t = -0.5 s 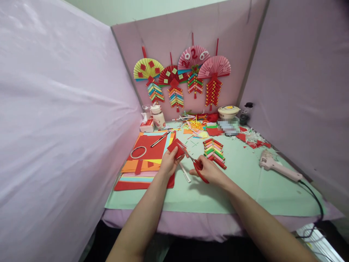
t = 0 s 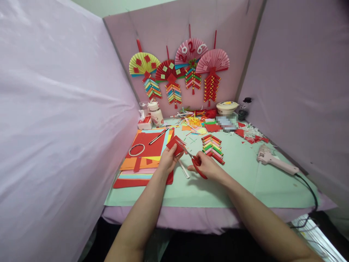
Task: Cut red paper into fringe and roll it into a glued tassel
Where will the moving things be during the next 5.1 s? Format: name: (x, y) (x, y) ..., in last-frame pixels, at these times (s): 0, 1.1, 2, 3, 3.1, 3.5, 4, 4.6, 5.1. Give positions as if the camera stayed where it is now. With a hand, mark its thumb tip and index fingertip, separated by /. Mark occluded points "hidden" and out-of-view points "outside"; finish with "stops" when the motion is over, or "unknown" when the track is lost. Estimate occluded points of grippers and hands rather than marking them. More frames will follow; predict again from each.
left hand: (177, 144)/(177, 142) (179, 144)/(179, 143) (176, 143)/(176, 144) (176, 144)/(176, 143) (176, 144)/(175, 143) (180, 145)/(180, 143) (181, 146)/(181, 145) (181, 146)/(181, 146) (184, 148)/(184, 147)

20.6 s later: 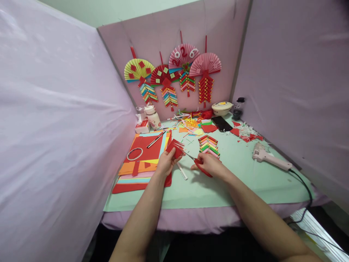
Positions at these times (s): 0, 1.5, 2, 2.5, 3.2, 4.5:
small red fringed paper: (175, 149) (179, 149) hidden hidden (182, 153) (182, 154)

